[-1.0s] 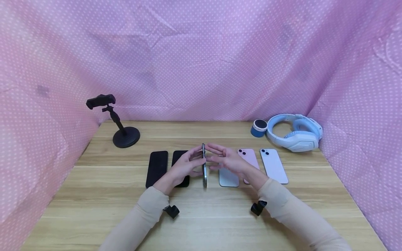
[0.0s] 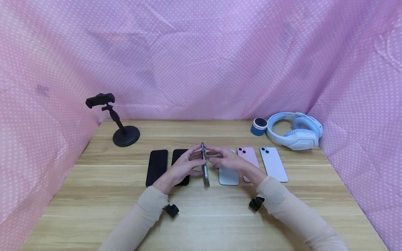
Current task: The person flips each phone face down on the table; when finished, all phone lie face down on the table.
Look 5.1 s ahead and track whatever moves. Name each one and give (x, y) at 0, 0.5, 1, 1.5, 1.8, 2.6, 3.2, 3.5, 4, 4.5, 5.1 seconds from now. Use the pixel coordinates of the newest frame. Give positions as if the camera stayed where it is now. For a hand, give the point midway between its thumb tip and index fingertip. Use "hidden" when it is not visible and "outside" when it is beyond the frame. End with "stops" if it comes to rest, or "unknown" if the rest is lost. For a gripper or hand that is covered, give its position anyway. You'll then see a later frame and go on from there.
left hand: (202, 153) (200, 154) (195, 158) (194, 158) (193, 159) (178, 155) (174, 164) (174, 165) (174, 165) (173, 163) (179, 161)
right hand: (205, 153) (204, 155) (206, 161) (207, 161) (207, 161) (189, 153) (180, 163) (180, 163) (180, 162) (182, 158) (188, 152)

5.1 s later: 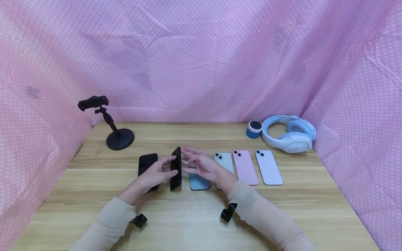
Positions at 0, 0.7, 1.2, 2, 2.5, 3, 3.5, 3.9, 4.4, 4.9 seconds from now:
left hand: (174, 165) (174, 162) (173, 162) (166, 168) (164, 171) (164, 172) (145, 158) (139, 159) (139, 162) (140, 164)
right hand: (183, 155) (177, 160) (175, 160) (174, 169) (174, 170) (174, 169) (162, 164) (157, 165) stops

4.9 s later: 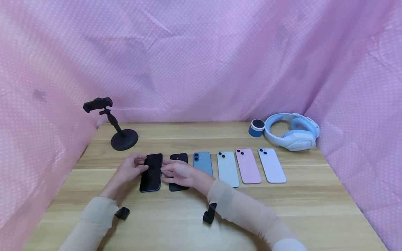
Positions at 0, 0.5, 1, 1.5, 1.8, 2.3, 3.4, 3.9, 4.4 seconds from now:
right hand: (159, 166) (160, 165) (160, 165) (157, 162) (157, 162) (157, 162) (151, 169) stops

